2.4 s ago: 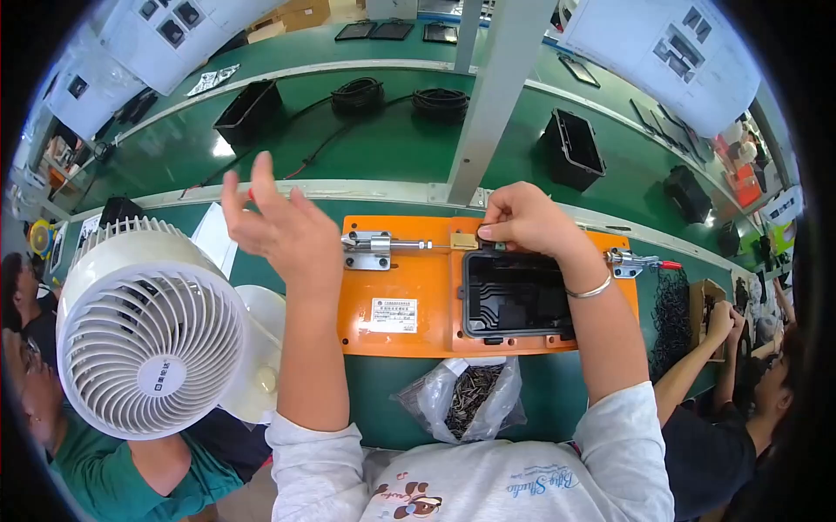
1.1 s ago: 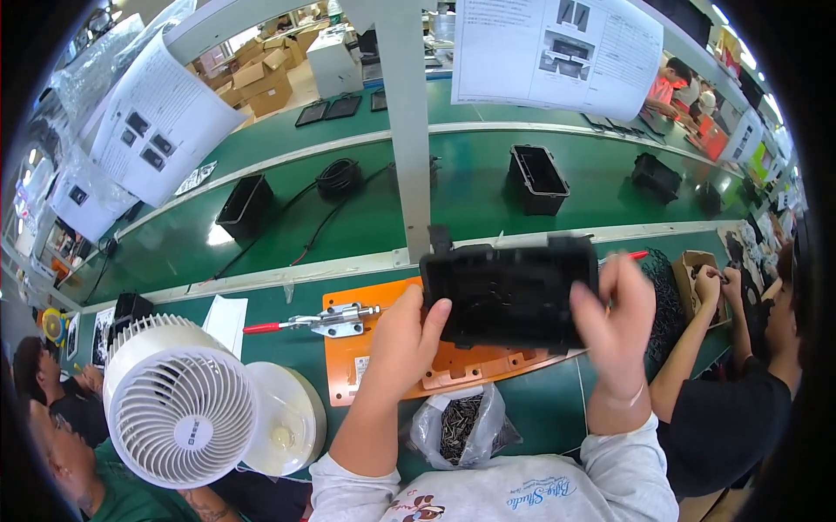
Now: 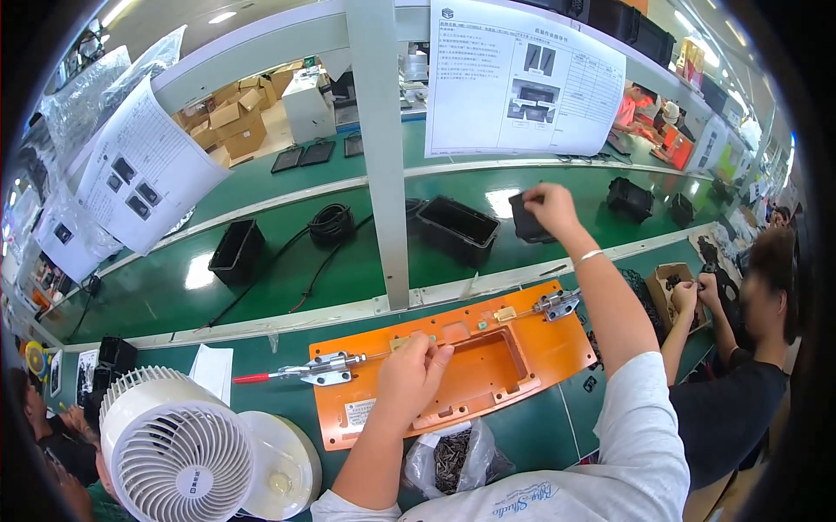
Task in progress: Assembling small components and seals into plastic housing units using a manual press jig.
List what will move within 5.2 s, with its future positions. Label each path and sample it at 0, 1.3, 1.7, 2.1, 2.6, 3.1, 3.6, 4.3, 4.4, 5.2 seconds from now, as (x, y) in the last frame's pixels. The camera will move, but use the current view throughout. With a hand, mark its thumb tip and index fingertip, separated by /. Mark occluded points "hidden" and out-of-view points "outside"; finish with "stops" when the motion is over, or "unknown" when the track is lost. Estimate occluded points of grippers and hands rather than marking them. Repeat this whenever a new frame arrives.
black plastic housing: (533, 217) (466, 356) (469, 370) stops
small black latch clip: hidden hidden hidden hidden hidden (524, 380) (494, 365) (526, 321) (526, 323) (489, 325)
small black latch clip: hidden hidden hidden hidden hidden (492, 388) (447, 381) (425, 368) (423, 370) (428, 385)
left hand: (451, 348)/(430, 358) (405, 418)/(389, 350) (410, 420)/(393, 355) (406, 419)/(388, 357) (414, 418)/(401, 361) (477, 406)/(478, 388) (447, 385)/(439, 367) (421, 372)/(421, 355) (415, 367)/(413, 355) (448, 389)/(445, 382)
right hand: (528, 205)/(525, 199) (509, 382)/(497, 367) (501, 406)/(486, 381) (599, 334)/(609, 317) (591, 341)/(597, 335) (505, 398)/(515, 368) (479, 382)/(480, 363) (530, 308)/(525, 310) (532, 308)/(529, 313) (487, 326)/(488, 315)

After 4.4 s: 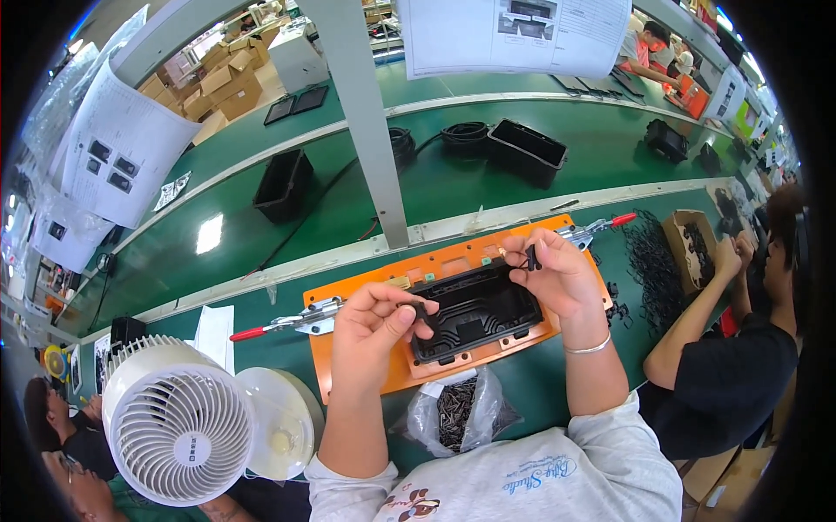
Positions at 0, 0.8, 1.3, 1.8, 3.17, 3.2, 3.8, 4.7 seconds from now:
small black latch clip: (532, 257) (491, 259) (501, 245) (491, 248) stops
small black latch clip: (417, 311) (422, 328) (386, 310) (387, 300) (415, 274) stops
left hand: (409, 308)/(407, 294) (445, 332)/(441, 324) (385, 312)/(376, 300) (386, 299)/(378, 292) (390, 297)/(379, 274) (387, 302)/(377, 279) (477, 353)/(479, 341) (394, 287)/(395, 281)
right hand: (539, 241)/(537, 247) (492, 261)/(492, 248) (498, 245)/(502, 238) (494, 238)/(504, 219) (455, 429)/(454, 423) (456, 429)/(454, 422) (485, 349)/(489, 347) (521, 266)/(518, 249)

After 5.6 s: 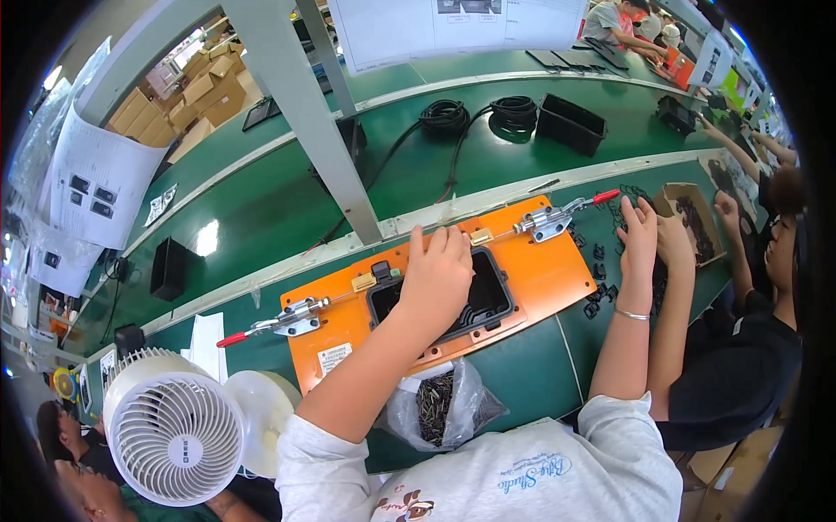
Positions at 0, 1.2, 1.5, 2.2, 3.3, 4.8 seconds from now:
red-handled toggle clamp: (605, 197) (611, 185) (608, 189) (604, 175) (604, 178) (604, 197)
left hand: (466, 272)/(462, 238) (458, 248)/(450, 231) (459, 251)/(451, 235) (473, 267)/(451, 231) (377, 278)/(360, 252) (190, 302)/(205, 320)
right hand: (624, 196)/(637, 198) (622, 163)/(620, 161) (616, 168)/(616, 163) (631, 129)/(621, 157) (604, 131)/(603, 145) (391, 276)/(391, 258)

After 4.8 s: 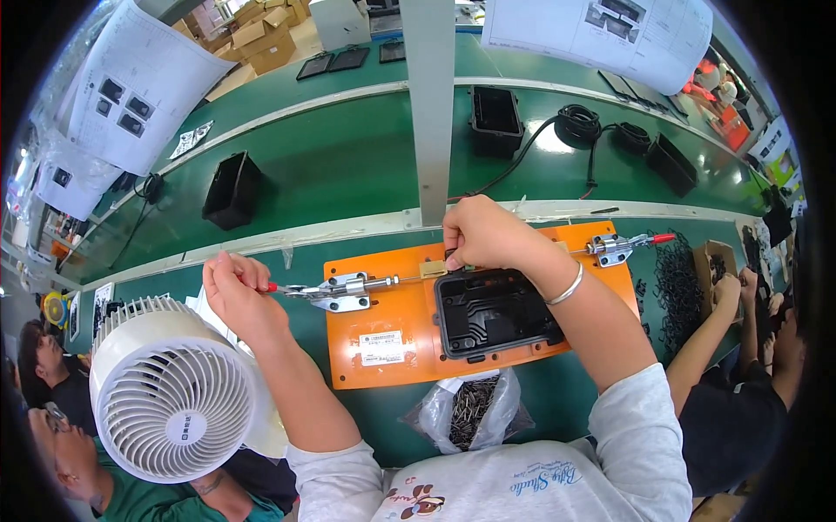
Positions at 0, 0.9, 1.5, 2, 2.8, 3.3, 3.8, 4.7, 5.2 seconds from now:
black plastic housing: (500, 311) (500, 311) (500, 311) (500, 311) (500, 311) (536, 307) (539, 309) (471, 138) (471, 138)
black plastic housing: (496, 121) (496, 121) (496, 121) (496, 121) (496, 121) (496, 121) (496, 121) (496, 121) (560, 120)
red-handled toggle clamp: (266, 287) (378, 262) (364, 260) (378, 259) (255, 303) stops
small black latch clip: (452, 257) (453, 256) (453, 258) (457, 257) (455, 258) (486, 237) (509, 242) hidden hidden
left hand: (219, 250)/(233, 274) (388, 252)/(376, 266) (375, 241)/(361, 269) (388, 245)/(377, 265) (311, 257)/(284, 249) (474, 321)/(444, 329) (492, 340)/(458, 343) (476, 323)/(455, 303) (488, 330)/(466, 305)
right hand: (452, 266)/(456, 247) (452, 260)/(462, 248) (453, 261)/(464, 251) (458, 258)/(467, 248) (523, 245)/(541, 226) (584, 274)/(606, 279) (600, 260)/(613, 263) (569, 181)/(567, 152) (572, 176)/(568, 150)

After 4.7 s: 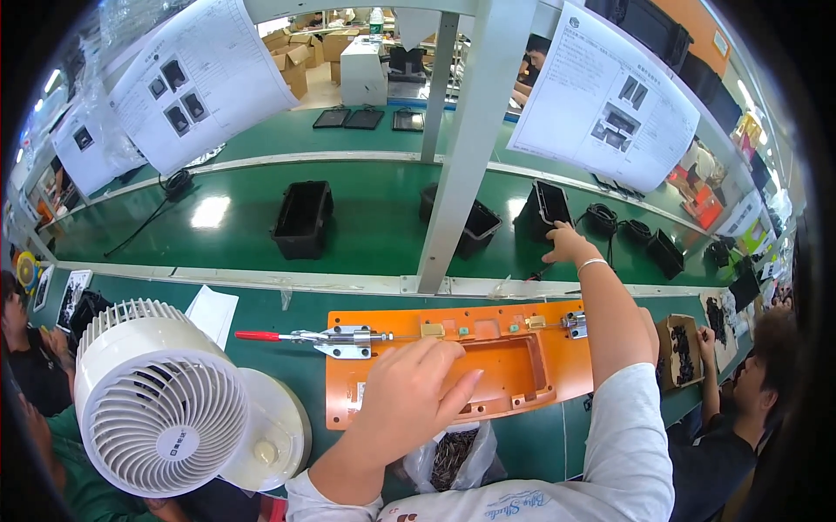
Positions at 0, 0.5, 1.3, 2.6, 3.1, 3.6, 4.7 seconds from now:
black plastic housing: (545, 213) (551, 213) (553, 339) (489, 366) stops
left hand: (474, 376)/(457, 358) (482, 383)/(464, 362) (494, 392)/(460, 307) (449, 408)/(456, 335) (445, 401)/(450, 348) (497, 407)/(490, 397) (416, 329)/(414, 323)
right hand: (546, 264)/(547, 237) (549, 259)/(549, 236) (484, 431)/(487, 374) (444, 472)/(446, 465) (447, 470)/(455, 456) (505, 388)/(504, 387) (535, 331)/(537, 314)

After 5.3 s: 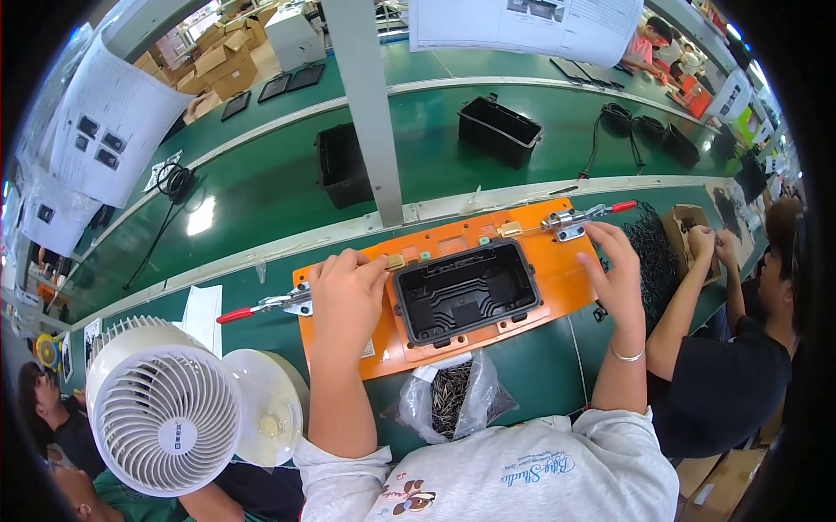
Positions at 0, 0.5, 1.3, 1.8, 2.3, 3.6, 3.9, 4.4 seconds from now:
small black latch clip: hidden hidden (590, 271) (494, 287) (514, 259) (512, 201) (497, 223) (490, 230)
small black latch clip: hidden hidden (584, 276) (468, 299) (416, 280) (366, 268) stops
left hand: (382, 275)/(384, 260) (374, 290)/(374, 264) (450, 317)/(451, 293) (465, 309)/(467, 288) (412, 293)/(419, 272) (370, 279)/(359, 250) (370, 276)/(357, 244) (377, 274)/(364, 247)
right hand: (583, 256)/(588, 224) (582, 268)/(590, 241) (594, 280)/(594, 258) (496, 304)/(481, 278) (530, 257)/(507, 259) (508, 214)/(496, 202) (502, 227)/(501, 215) (498, 231)/(495, 219)

